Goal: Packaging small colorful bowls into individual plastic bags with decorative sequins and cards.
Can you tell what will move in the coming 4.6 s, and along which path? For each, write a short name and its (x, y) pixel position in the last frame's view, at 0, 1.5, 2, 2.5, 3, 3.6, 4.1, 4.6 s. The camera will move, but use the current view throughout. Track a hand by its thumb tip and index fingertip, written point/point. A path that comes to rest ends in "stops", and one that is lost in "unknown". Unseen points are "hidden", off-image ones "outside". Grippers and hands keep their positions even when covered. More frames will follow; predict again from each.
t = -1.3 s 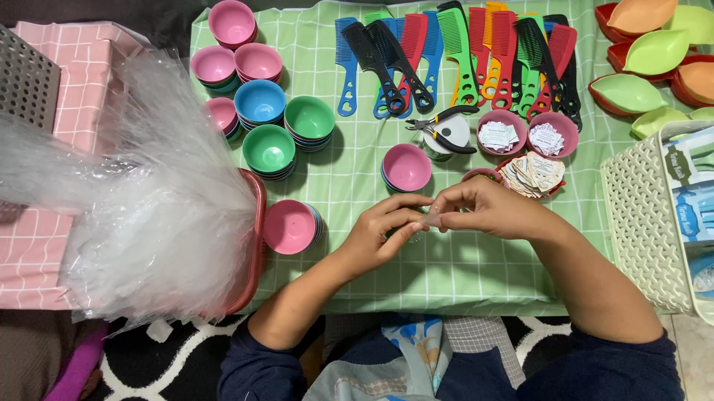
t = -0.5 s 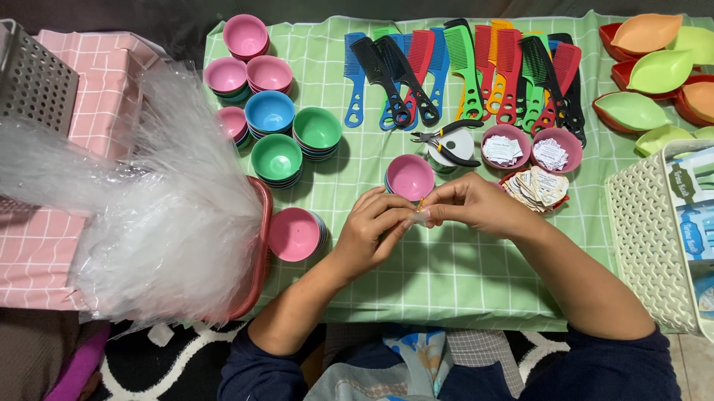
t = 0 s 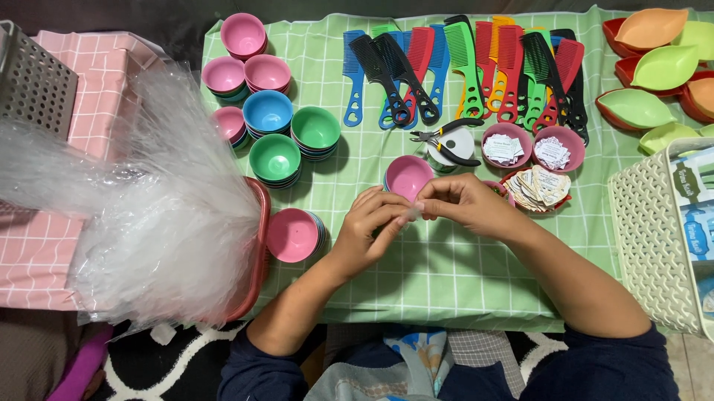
green bowl with card in clear bag: (393, 223) (392, 218) (380, 208) (386, 219) (388, 234) (415, 242) (410, 241) (417, 238)
gold twist tie: hidden (418, 209) (416, 211) (419, 211) (435, 217) hidden hidden hidden
left hand: (406, 217)/(412, 217) (407, 227)/(414, 224) (409, 223)/(417, 222) (410, 228)/(414, 227) (396, 218)/(407, 214) (401, 219)/(407, 223) (397, 224)/(403, 218) (390, 219)/(404, 216)
right hand: (417, 206)/(416, 213) (422, 195)/(419, 203) (422, 196)/(417, 205) (425, 201)/(428, 211) (445, 206)/(443, 209) (406, 224)/(403, 220) (407, 218)/(406, 219) (411, 215)/(409, 214)

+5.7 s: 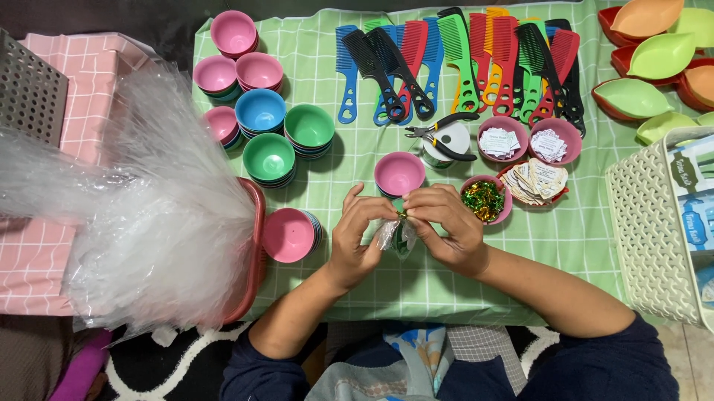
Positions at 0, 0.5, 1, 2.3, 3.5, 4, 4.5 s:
green bowl with card in clear bag: (400, 232) (400, 236) (404, 245) (407, 230) (394, 237) (404, 212) (403, 218)
gold twist tie: (402, 214) (403, 217) (402, 221) hidden (390, 209) (387, 202) (388, 202)
left hand: (392, 219)/(397, 217) (394, 220)/(402, 213) (394, 222)/(403, 220) (385, 206)/(388, 198) (382, 199)/(388, 196) (378, 200)/(380, 187) (387, 206)/(385, 200)
right hand: (410, 218)/(407, 215) (409, 218)/(406, 214) (408, 214)/(403, 212) (384, 243)/(392, 201) (409, 211)/(396, 206) (397, 222)/(409, 191) (395, 224)/(404, 195)

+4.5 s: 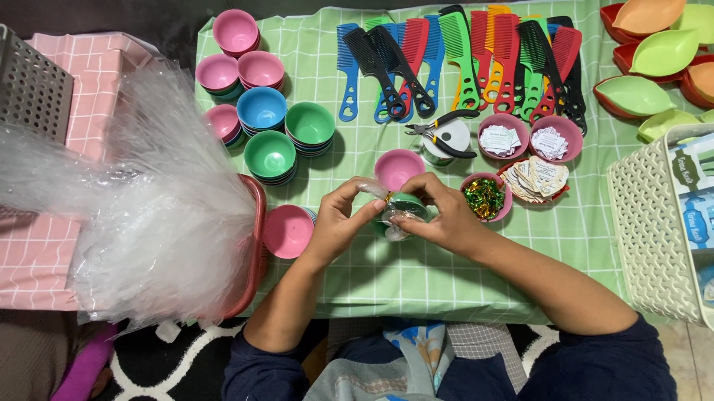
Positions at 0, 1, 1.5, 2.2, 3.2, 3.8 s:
green bowl with card in clear bag: (403, 214) (403, 216) (390, 224) (396, 225) (438, 226) outside
left hand: (387, 202)/(385, 195) (406, 206)/(405, 201) (391, 197)/(390, 196) (395, 196)/(398, 191) (427, 243)/(417, 192) (410, 226)/(408, 192)
right hand: (396, 220)/(404, 191) (412, 193)/(406, 192) (395, 212)/(391, 183) (401, 205)/(395, 185) (455, 227)/(455, 218) outside

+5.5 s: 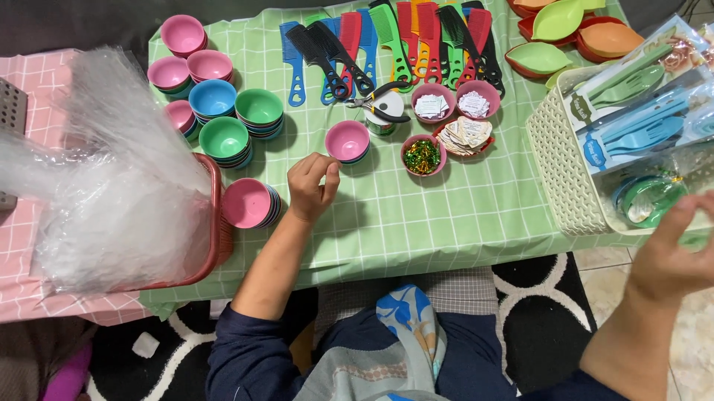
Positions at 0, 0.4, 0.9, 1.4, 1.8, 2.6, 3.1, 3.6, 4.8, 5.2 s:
clear plastic bag: hidden hidden hidden hidden hidden hidden (271, 278) (374, 247) (362, 250) (353, 250)
small pink bowl: (347, 140) (347, 140) (347, 140) (347, 140) (347, 140) (347, 140) (347, 140) (348, 147) (352, 175) (352, 184)
left hand: (333, 164)/(340, 168) (328, 163)/(332, 169) (324, 160)/(325, 168) (326, 160)/(324, 170) (328, 171)/(327, 174) (172, 259)/(173, 260) (240, 322)/(227, 331) (347, 206)/(346, 209) (345, 207)/(341, 205) (339, 202)/(336, 201)
right hand: (668, 191)/(671, 197) (449, 218)/(457, 216) (426, 203)/(432, 202) (426, 201)/(431, 202) (425, 202)/(430, 203) (423, 203)/(427, 205) (386, 144)/(391, 140) (359, 135)/(368, 135) (360, 158)/(360, 158) (361, 169)/(362, 169)

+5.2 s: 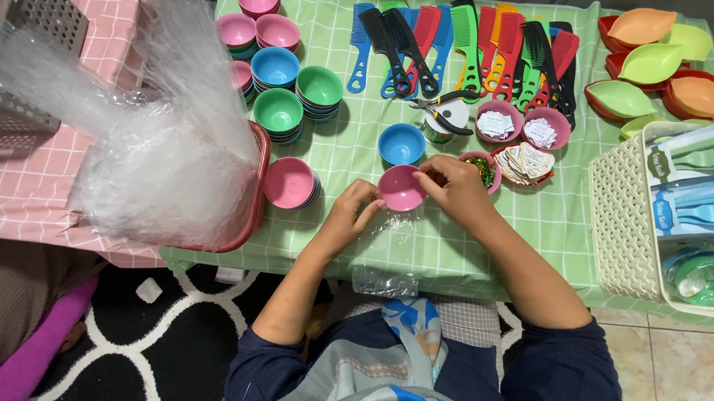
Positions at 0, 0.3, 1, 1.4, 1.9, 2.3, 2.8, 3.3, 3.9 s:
clear plastic bag: (388, 254) (379, 261) (389, 252) (402, 256) (404, 234) (401, 240) (399, 238) (423, 212) (414, 204)
small pink bowl: (402, 187) (398, 202) (400, 215) (413, 212) (408, 203) (404, 209) (405, 212) (438, 173) (423, 166)
heart-shaped paper card: hidden hidden hidden hidden hidden (533, 163) (527, 152) (474, 127) (417, 157)
left hand: (385, 202)/(381, 200) (386, 204)/(377, 193) (393, 192)/(393, 187) (391, 207)/(403, 202) (379, 190)/(407, 186) (376, 198)/(397, 186) (380, 200)/(403, 195) (409, 156)/(434, 162) (398, 147)/(425, 151)
right hand: (417, 174)/(418, 175) (414, 188)/(412, 189) (402, 210)/(399, 192) (415, 203)/(417, 199) (533, 153)/(554, 157) (533, 163)/(553, 152) (535, 157)/(541, 140) (492, 132)/(490, 118) (432, 155)/(429, 146)

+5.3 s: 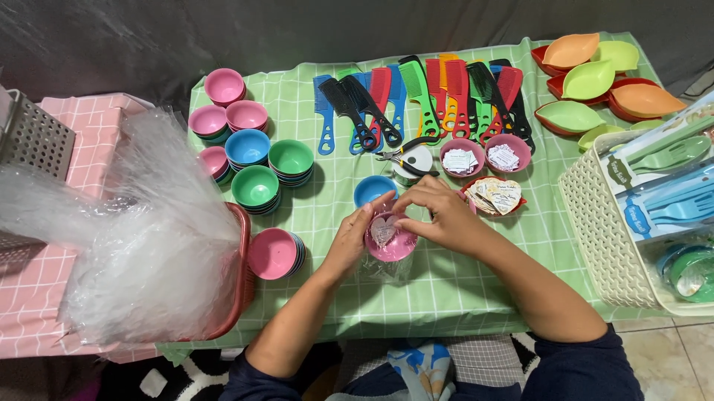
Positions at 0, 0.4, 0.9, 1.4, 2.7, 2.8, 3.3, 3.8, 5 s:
clear plastic bag: (389, 247) (383, 233) (404, 219) (397, 228) (382, 238) (382, 236) (384, 237) (381, 238) (379, 228)
small pink bowl: (390, 236) (383, 252) (399, 234) (396, 237) (380, 250) (380, 250) (384, 250) (381, 249) (381, 234)
heart-shaped paper card: (383, 231) (378, 246) (398, 226) (396, 238) (379, 246) (380, 245) (387, 247) (383, 247) hidden
left hand: (368, 203)/(390, 189) (363, 202)/(385, 184) (386, 223)/(398, 201) (378, 218)/(384, 205) (377, 213)/(385, 206) (379, 214)/(386, 205) (375, 211)/(385, 202) (378, 212)/(381, 212) (382, 224)/(378, 212)
right hand: (399, 222)/(395, 212) (392, 233)/(393, 221) (425, 190)/(423, 187) (393, 208)/(391, 207) (389, 206)/(381, 195) (391, 202)/(386, 203) (396, 199)/(389, 210) (386, 209)/(374, 201) (387, 211)/(384, 216)

